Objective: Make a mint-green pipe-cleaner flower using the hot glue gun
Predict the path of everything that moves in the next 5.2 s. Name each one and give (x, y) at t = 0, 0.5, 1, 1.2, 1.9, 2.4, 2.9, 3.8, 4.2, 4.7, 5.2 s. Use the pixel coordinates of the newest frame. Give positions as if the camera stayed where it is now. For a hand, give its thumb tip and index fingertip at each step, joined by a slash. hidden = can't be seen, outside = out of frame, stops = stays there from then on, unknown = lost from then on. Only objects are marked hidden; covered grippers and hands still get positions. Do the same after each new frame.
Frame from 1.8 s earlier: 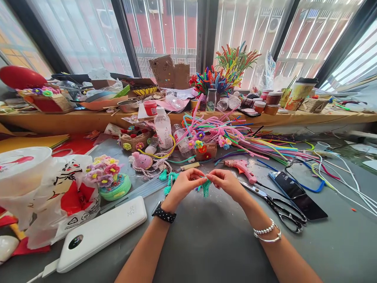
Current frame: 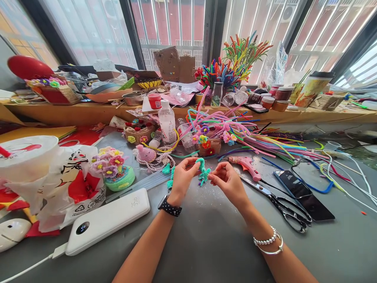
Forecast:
mint-green pipe-cleaner flower: (202, 166) (203, 167) (204, 168) (204, 168) (204, 168) (206, 167) (205, 167) (207, 171) stops
left hand: (202, 162)/(200, 160) (204, 163)/(202, 161) (208, 166)/(203, 161) (208, 167)/(204, 161) (206, 166)/(203, 161) (207, 165)/(205, 161) (207, 164)/(205, 161) (208, 165)/(207, 163) stops
right hand: (209, 175)/(218, 172) (209, 175)/(217, 171) (209, 175)/(217, 172) (209, 175)/(217, 172) (210, 174)/(218, 171) (205, 178)/(205, 176) (205, 180)/(206, 177) (212, 171)/(213, 174) (211, 175)/(212, 176) (211, 173)/(213, 175) (213, 171)/(213, 172)

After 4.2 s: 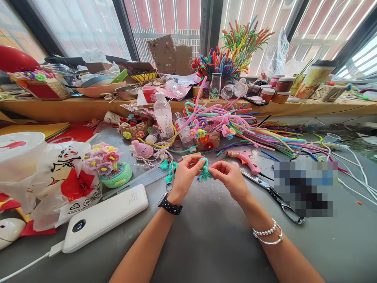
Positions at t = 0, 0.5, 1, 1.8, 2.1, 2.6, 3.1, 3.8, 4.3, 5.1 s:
mint-green pipe-cleaner flower: (205, 167) (205, 167) (205, 169) (215, 161) (212, 161) (213, 163) (214, 163) (214, 163) (215, 163) (219, 175)
left hand: (206, 160)/(205, 160) (206, 160)/(204, 160) (207, 161)/(204, 161) (214, 167)/(211, 159) (212, 164)/(208, 156) (214, 168)/(209, 158) (213, 168)/(208, 157) (213, 168)/(206, 159) (213, 168)/(206, 159) (212, 180)/(211, 168)
right hand: (209, 170)/(210, 171) (209, 168)/(211, 170) (211, 166)/(211, 167) (222, 159)/(221, 162) (220, 160)/(219, 162) (215, 165)/(216, 167) (218, 163)/(217, 164) (218, 162)/(217, 164) (219, 163)/(218, 166) (225, 171)/(223, 171)

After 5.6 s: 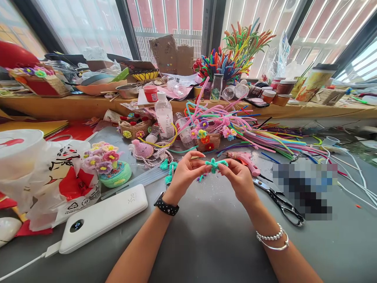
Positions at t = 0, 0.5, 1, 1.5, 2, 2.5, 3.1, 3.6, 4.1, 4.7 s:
mint-green pipe-cleaner flower: (214, 164) (215, 163) (215, 165) (216, 163) (222, 158) (225, 158) (220, 161) (217, 161) (213, 166) (213, 164)
left hand: (212, 167)/(204, 158) (212, 166)/(202, 155) (212, 168)/(203, 154) (206, 159)/(203, 153) (206, 163)/(201, 155) (209, 167)/(209, 175) (210, 167)/(207, 170) (204, 158)/(205, 167) (212, 166)/(206, 159) (213, 166)/(206, 159)
right hand: (219, 165)/(218, 168) (219, 164)/(218, 167) (215, 167)/(215, 170) (220, 163)/(219, 168) (225, 160)/(224, 164) (229, 158)/(229, 163) (223, 162)/(224, 165) (220, 164)/(221, 167) (220, 163)/(218, 169) (218, 166)/(217, 169)

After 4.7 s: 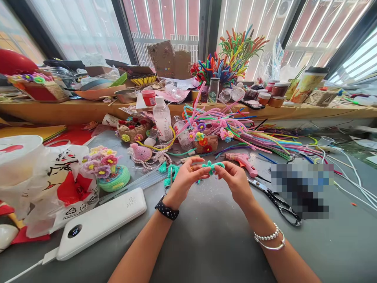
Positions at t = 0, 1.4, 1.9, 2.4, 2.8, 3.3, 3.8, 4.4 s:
mint-green pipe-cleaner flower: (211, 166) (205, 165) (211, 183) (174, 153) (175, 153) (182, 155) (199, 163) (201, 165)
mint-green pipe-cleaner leaf piece: (172, 171) (172, 171) (172, 171) (172, 171) (171, 175) (195, 165) (207, 157) (206, 157)
left hand: (211, 168)/(204, 161) (205, 165)/(198, 156) (215, 181)/(209, 165) (174, 152)/(164, 143) (174, 152)/(165, 145) (179, 154)/(173, 147) (199, 164)/(191, 154) (201, 165)/(199, 157)
right hand: (215, 168)/(215, 171) (211, 170)/(211, 175) (212, 171)/(214, 174) (202, 175)/(203, 176) (174, 169)/(176, 168) (201, 162)/(197, 157) (208, 160)/(212, 158) (208, 162)/(205, 157)

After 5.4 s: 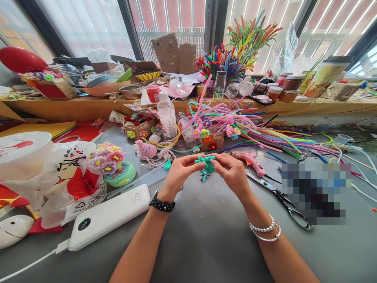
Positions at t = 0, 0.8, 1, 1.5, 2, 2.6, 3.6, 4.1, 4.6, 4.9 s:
mint-green pipe-cleaner flower: (207, 164) (207, 163) (200, 153) (198, 151) (208, 164) (202, 163) (202, 193) stops
mint-green pipe-cleaner leaf piece: (211, 158) (210, 157) (201, 148) (198, 145) (213, 157) (218, 158) (216, 183) (206, 170) (200, 161) (205, 162)
left hand: (207, 164)/(207, 156) (206, 164)/(206, 156) (197, 156)/(195, 152) (195, 154)/(193, 150) (208, 165)/(206, 156) (202, 162)/(198, 154) (207, 193)/(206, 181) (211, 175)/(211, 169) (205, 162)/(202, 160) (204, 160)/(203, 157)
right hand: (213, 161)/(205, 157) (214, 158)/(208, 154) (223, 152)/(217, 152) (221, 153)/(216, 154) (215, 157)/(216, 157) (225, 155)/(225, 154) (216, 175)/(216, 175) (214, 167)/(212, 167) (239, 158)/(253, 156) (245, 160)/(250, 160)

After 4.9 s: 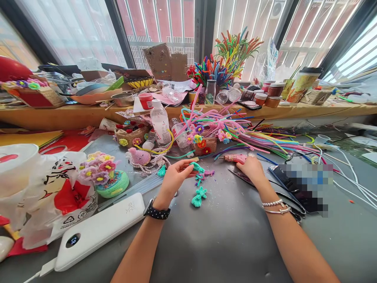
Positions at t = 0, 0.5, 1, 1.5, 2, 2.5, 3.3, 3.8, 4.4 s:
pink hot glue gun: (239, 159) (238, 152) (230, 154) stops
right hand: (238, 162)/(243, 163) (235, 161)/(242, 154) (227, 164)/(235, 155) (227, 164)/(237, 155) (229, 163)/(239, 153) (230, 162)/(241, 153) (231, 161)/(236, 161) (232, 161)/(236, 156) (233, 161)/(236, 154)

